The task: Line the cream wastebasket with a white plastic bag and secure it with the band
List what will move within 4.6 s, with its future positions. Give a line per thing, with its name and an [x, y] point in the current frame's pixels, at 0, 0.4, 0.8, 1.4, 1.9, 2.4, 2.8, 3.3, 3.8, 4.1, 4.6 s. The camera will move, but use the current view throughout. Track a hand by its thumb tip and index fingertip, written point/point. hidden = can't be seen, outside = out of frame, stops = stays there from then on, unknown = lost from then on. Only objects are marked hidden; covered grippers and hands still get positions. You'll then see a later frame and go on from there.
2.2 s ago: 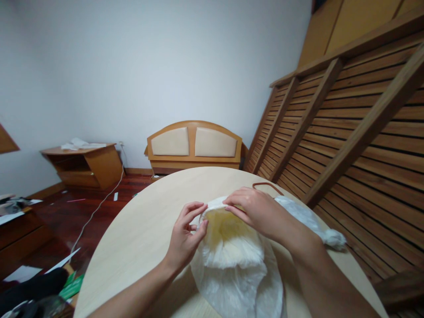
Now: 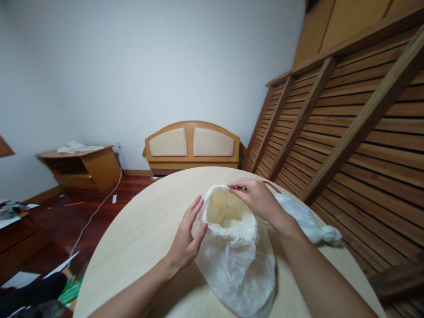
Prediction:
cream wastebasket: [229, 223] [229, 224] [228, 224] [227, 225] [225, 226] [220, 226] [219, 225] [219, 224] [221, 224] [225, 224] [226, 224]
open white plastic bag: [235, 254] [236, 253] [235, 252] [232, 254] [228, 251] [224, 253] [224, 248] [226, 245] stops
left hand: [205, 223]/[204, 201] [208, 228]/[206, 204] [208, 224]/[203, 200] [208, 228]/[216, 213] [206, 225]/[208, 208] [202, 219]/[203, 201] [204, 222]/[205, 203] [212, 227]/[217, 212] [211, 223]/[211, 217] stops
right hand: [230, 189]/[225, 187] [230, 189]/[227, 186] [232, 190]/[227, 187] [243, 214]/[233, 192] [244, 211]/[233, 190] [229, 235]/[226, 213] [232, 220]/[232, 219] [229, 220]/[227, 217] [235, 220]/[233, 210] [232, 187]/[229, 174] [234, 189]/[229, 182]

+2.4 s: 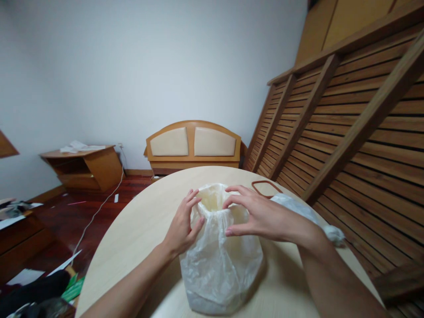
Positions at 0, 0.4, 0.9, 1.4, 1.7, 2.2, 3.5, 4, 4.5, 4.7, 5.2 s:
open white plastic bag: [220, 251] [220, 246] [222, 244] [222, 243] [224, 243] [224, 244] [223, 239] stops
brown rectangular band: [267, 188] [267, 188] [267, 188] [267, 188] [267, 188] [267, 188] [267, 188] [260, 191] [246, 171] [240, 165] [243, 157]
left hand: [201, 217]/[202, 199] [202, 220]/[203, 201] [210, 226]/[215, 211] [209, 221]/[210, 216] [209, 222]/[211, 218] [210, 222]/[212, 218] [208, 225]/[217, 208] [208, 226]/[215, 209] [208, 225]/[219, 212] [208, 223]/[219, 215] [218, 182]/[217, 184]
right hand: [226, 234]/[224, 212] [230, 218]/[230, 217] [228, 219]/[225, 216] [233, 218]/[231, 209] [230, 185]/[228, 173] [232, 188]/[228, 181] [256, 200]/[257, 192] [257, 201]/[255, 201] [250, 176]/[245, 171] [246, 175]/[239, 170] [247, 177]/[237, 172]

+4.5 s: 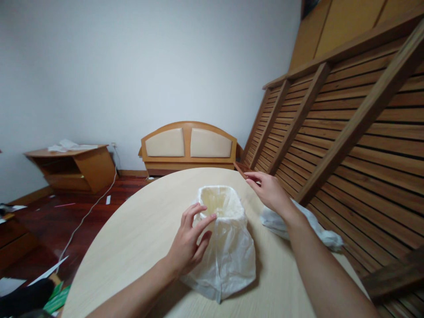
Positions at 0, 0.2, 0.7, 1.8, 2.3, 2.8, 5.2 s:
brown rectangular band: [245, 176] [240, 172] [246, 166] [200, 168] [214, 164] [225, 179] [231, 196]
left hand: [204, 230]/[215, 216] [204, 228]/[216, 220] [215, 185]/[213, 187] [200, 166]/[198, 173] [199, 166]/[198, 169] [213, 176]/[211, 175] [209, 191]/[210, 193]
right hand: [247, 179]/[242, 174] [243, 179]/[236, 173] [245, 181]/[235, 176] [238, 182]/[231, 178] [241, 166]/[237, 166] [241, 172]/[239, 175] [234, 190]/[237, 199]

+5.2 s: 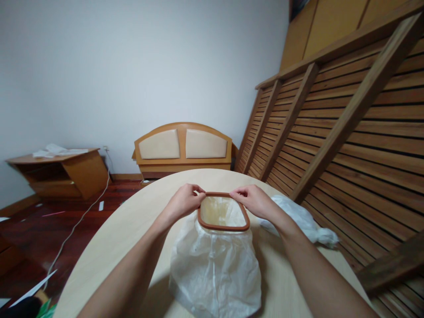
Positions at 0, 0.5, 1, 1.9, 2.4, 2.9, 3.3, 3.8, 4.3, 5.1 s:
left hand: [203, 196]/[205, 198] [203, 196]/[205, 198] [203, 196]/[205, 198] [207, 194]/[208, 196] [207, 195]/[208, 198] [206, 195]/[208, 198] [212, 201]/[212, 195] [215, 239]/[217, 193] [217, 241]/[221, 193] [216, 241]/[221, 194]

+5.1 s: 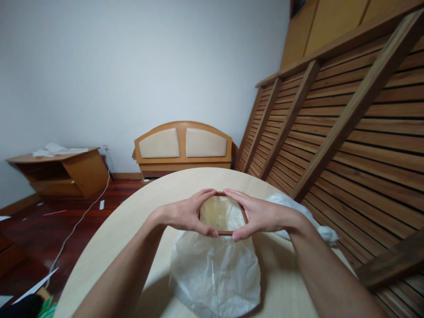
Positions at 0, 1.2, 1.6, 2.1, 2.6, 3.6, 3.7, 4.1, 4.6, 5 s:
cream wastebasket: [222, 235] [224, 215] [223, 209] [221, 201] [220, 196] [220, 194] [220, 195] [220, 193] [226, 193] [228, 192]
open white plastic bag: [215, 260] [220, 236] [220, 226] [222, 216] [218, 207] [218, 204] [218, 204] [218, 203] [220, 196] [221, 193]
brown rectangular band: [223, 213] [226, 196] [224, 189] [222, 183] [220, 180] [220, 179] [220, 179] [220, 179] [227, 177] [229, 176]
left hand: [216, 239]/[220, 192] [223, 209]/[211, 180] [220, 199]/[210, 178] [217, 196]/[206, 179] unknown
right hand: [234, 242]/[221, 191] [232, 211]/[229, 180] [229, 199]/[233, 175] [230, 187]/[234, 172] [225, 200]/[232, 185] [223, 208]/[242, 192] [222, 209]/[239, 196] [221, 208]/[241, 191] [220, 206]/[241, 191] [220, 202]/[245, 189]

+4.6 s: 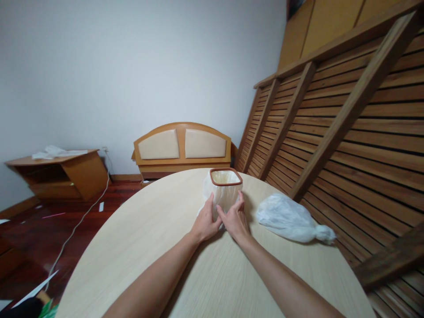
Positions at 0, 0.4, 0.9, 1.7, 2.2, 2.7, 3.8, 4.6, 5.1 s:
cream wastebasket: [225, 193] [227, 191] [231, 189] [243, 178] [249, 178] stops
open white plastic bag: [219, 196] [220, 193] [221, 191] [233, 185] [238, 184] [241, 185] [241, 185] [241, 185] [237, 185]
brown rectangular band: [226, 177] [228, 176] [232, 175] [244, 166] [252, 166] stops
left hand: [221, 214]/[214, 194] [220, 218]/[217, 196] [222, 220]/[222, 201] [223, 216]/[217, 200] [222, 219]/[222, 212] [214, 218]/[219, 217] [213, 221]/[215, 212] stops
right hand: [219, 205]/[240, 190] [220, 202]/[243, 188] [222, 199]/[248, 186] [235, 185]/[261, 176] [239, 186]/[269, 175] [221, 214]/[219, 208] [216, 223]/[215, 210] [229, 198]/[226, 188] [244, 181]/[245, 171]

